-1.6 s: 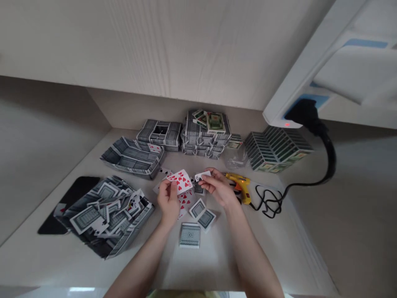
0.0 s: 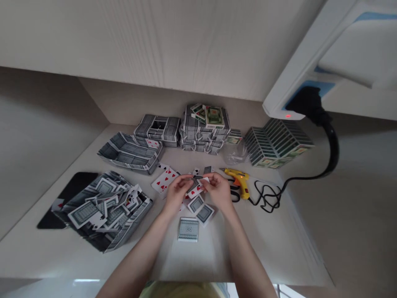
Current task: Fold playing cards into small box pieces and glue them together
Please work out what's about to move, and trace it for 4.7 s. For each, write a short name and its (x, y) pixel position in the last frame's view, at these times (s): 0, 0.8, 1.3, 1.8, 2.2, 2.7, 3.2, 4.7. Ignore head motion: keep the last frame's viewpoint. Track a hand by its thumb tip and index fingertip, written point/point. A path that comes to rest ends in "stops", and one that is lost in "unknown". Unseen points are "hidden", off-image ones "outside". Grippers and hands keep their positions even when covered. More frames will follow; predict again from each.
yellow hot glue gun: (240, 180) (240, 180) (240, 180) (240, 180) (240, 180) (240, 180) (240, 180) (239, 172)
folded red hearts card: (195, 190) (196, 200) (197, 201) (197, 200) (196, 197) (184, 174) hidden hidden
small cut card strip: (198, 180) (200, 189) (200, 190) (201, 190) (200, 187) (198, 171) hidden hidden
folded ten of hearts card: hidden hidden hidden hidden hidden hidden (184, 192) (188, 180)
left hand: (191, 183)/(193, 178) (199, 191)/(193, 200) (199, 193)/(190, 201) (200, 193)/(192, 201) (197, 188)/(194, 197) (180, 178)/(190, 185) (184, 178)/(184, 189) (181, 180)/(180, 188)
right hand: (202, 180)/(204, 177) (201, 185)/(201, 184) (200, 186)/(200, 185) (201, 185)/(202, 183) (203, 183)/(203, 181) (200, 170)/(200, 167) (189, 175)/(188, 168) (237, 177)/(250, 168)

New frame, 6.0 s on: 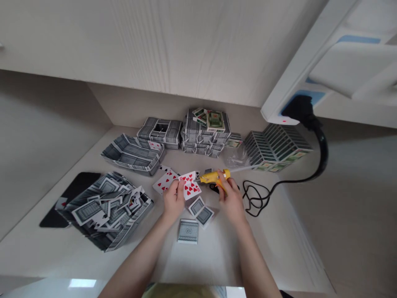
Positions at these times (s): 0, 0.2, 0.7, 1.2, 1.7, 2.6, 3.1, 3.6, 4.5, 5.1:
yellow hot glue gun: (215, 179) (216, 178) (231, 178) (231, 176) (240, 183) stops
folded ten of hearts card: (190, 185) (189, 185) (185, 182) (180, 178) (178, 176) (186, 181) (189, 183) (193, 186) (197, 190) (197, 198)
small card strip with black pips: (196, 175) (196, 175) (196, 175) (196, 175) (194, 177) (196, 181) (198, 183) (201, 183) (203, 184) (201, 188)
left hand: (182, 185)/(181, 194) (182, 184)/(181, 194) (178, 181)/(178, 191) (173, 180)/(174, 188) (171, 177)/(172, 185) (180, 180)/(180, 188) (183, 182)/(184, 188) (186, 184)/(188, 184) (190, 182)/(195, 184) (199, 190)/(198, 193)
right hand: (222, 189)/(219, 172) (223, 188)/(221, 171) (230, 185)/(239, 173) (226, 178)/(229, 176) (197, 172)/(194, 173) (202, 180)/(202, 177) (205, 181)/(205, 178) (206, 180)/(209, 183) (207, 179)/(210, 182) (203, 184)/(204, 187)

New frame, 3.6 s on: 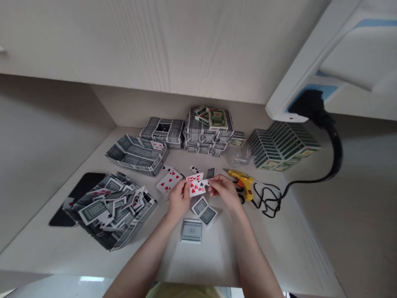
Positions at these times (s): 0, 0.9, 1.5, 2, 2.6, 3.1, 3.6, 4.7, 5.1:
yellow hot glue gun: (244, 182) (244, 182) (244, 182) (244, 182) (244, 182) (244, 182) (244, 182) (238, 176) (240, 177)
folded ten of hearts card: (195, 185) (200, 190) (200, 198) (201, 199) (201, 201) (182, 187) hidden hidden hidden
small card strip with black pips: (203, 183) (206, 183) (204, 188) (205, 189) (205, 189) (191, 175) hidden hidden hidden
folded red face card: (211, 172) (211, 172) (211, 172) (211, 172) (211, 172) (211, 172) (211, 172) (193, 180) (192, 179)
left hand: (189, 184)/(191, 184) (192, 182)/(198, 184) (202, 190)/(201, 193) (204, 191)/(199, 199) (204, 193)/(195, 202) (179, 177)/(190, 187) unknown
right hand: (208, 180)/(212, 183) (210, 179)/(213, 182) (206, 184)/(207, 187) (208, 183)/(208, 187) (207, 184)/(208, 186) (196, 170)/(196, 167) (174, 175)/(173, 169) (232, 180)/(242, 179) (236, 182)/(248, 178)

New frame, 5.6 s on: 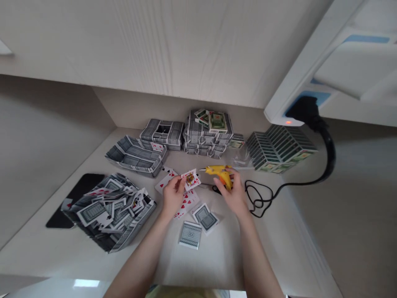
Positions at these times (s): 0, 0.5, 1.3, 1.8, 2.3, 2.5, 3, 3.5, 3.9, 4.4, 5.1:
yellow hot glue gun: (221, 174) (215, 179) (215, 178) (215, 178) (225, 177) (231, 177) stops
folded red face card: (191, 180) (193, 181) (192, 182) (191, 182) (182, 176) (178, 175) (177, 174) (182, 177) (190, 182) (193, 183) (194, 186)
small card strip with spades: (195, 173) (195, 173) (195, 173) (195, 173) (195, 173) (195, 173) (193, 173) (202, 176) (200, 181) stops
left hand: (185, 180)/(185, 180) (186, 181)/(186, 181) (185, 181)/(186, 182) (184, 181)/(185, 182) (176, 177)/(177, 178) (172, 177)/(173, 178) (171, 177)/(172, 178) (177, 178)/(178, 179) (185, 182)/(185, 181) (186, 183)/(187, 182) (187, 183)/(189, 183)
right hand: (218, 182)/(227, 170) (213, 188)/(220, 175) (219, 189)/(215, 173) (220, 188)/(216, 173) (223, 185)/(230, 170) (228, 182)/(239, 172) (200, 177)/(196, 174) (206, 175)/(205, 177) (206, 181)/(203, 182) stops

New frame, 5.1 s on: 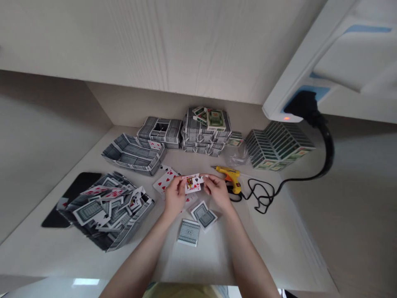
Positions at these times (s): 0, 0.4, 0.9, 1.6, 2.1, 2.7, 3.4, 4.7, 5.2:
folded red face card: (192, 184) (193, 184) (193, 189) (192, 192) (194, 192) (194, 191) (189, 185) (136, 179) hidden
small card strip with spades: (198, 180) (198, 180) (198, 182) (198, 185) (198, 185) (195, 179) (193, 174) (146, 180) hidden
left hand: (185, 182)/(187, 181) (186, 181)/(188, 181) (191, 184)/(193, 181) (194, 186)/(194, 187) (195, 185)/(195, 188) (193, 189)/(194, 192) (185, 181)/(187, 183) unknown

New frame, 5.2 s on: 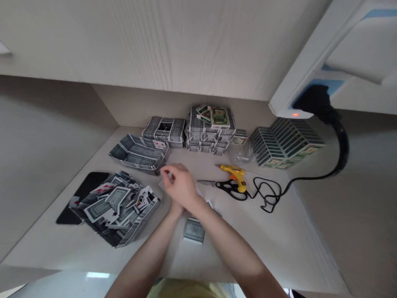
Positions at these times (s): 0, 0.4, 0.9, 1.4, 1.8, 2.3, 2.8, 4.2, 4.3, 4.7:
yellow hot glue gun: (236, 175) (236, 175) (236, 175) (236, 175) (236, 173) (234, 172) (228, 173) (217, 176) (216, 176) (226, 174)
folded grey-backed card: (205, 210) (205, 210) (205, 210) (206, 208) (197, 190) (185, 187) (188, 178) (193, 180) (193, 180) (182, 178)
left hand: (190, 179)/(192, 177) (192, 182)/(193, 184) (193, 185)/(196, 183) (210, 211)/(204, 208) (196, 185)/(194, 190) (183, 180)/(189, 176) (182, 173)/(185, 176) (188, 177)/(186, 180) (188, 177)/(186, 179) (176, 173)/(177, 174)
right hand: (166, 174)/(161, 172) (176, 179)/(180, 174) (181, 176)/(181, 172) (209, 167)/(209, 169) (235, 171)/(249, 169) (229, 178)/(240, 174) (224, 183)/(233, 165) (221, 188)/(216, 169) (222, 189)/(217, 168) (225, 181)/(234, 167)

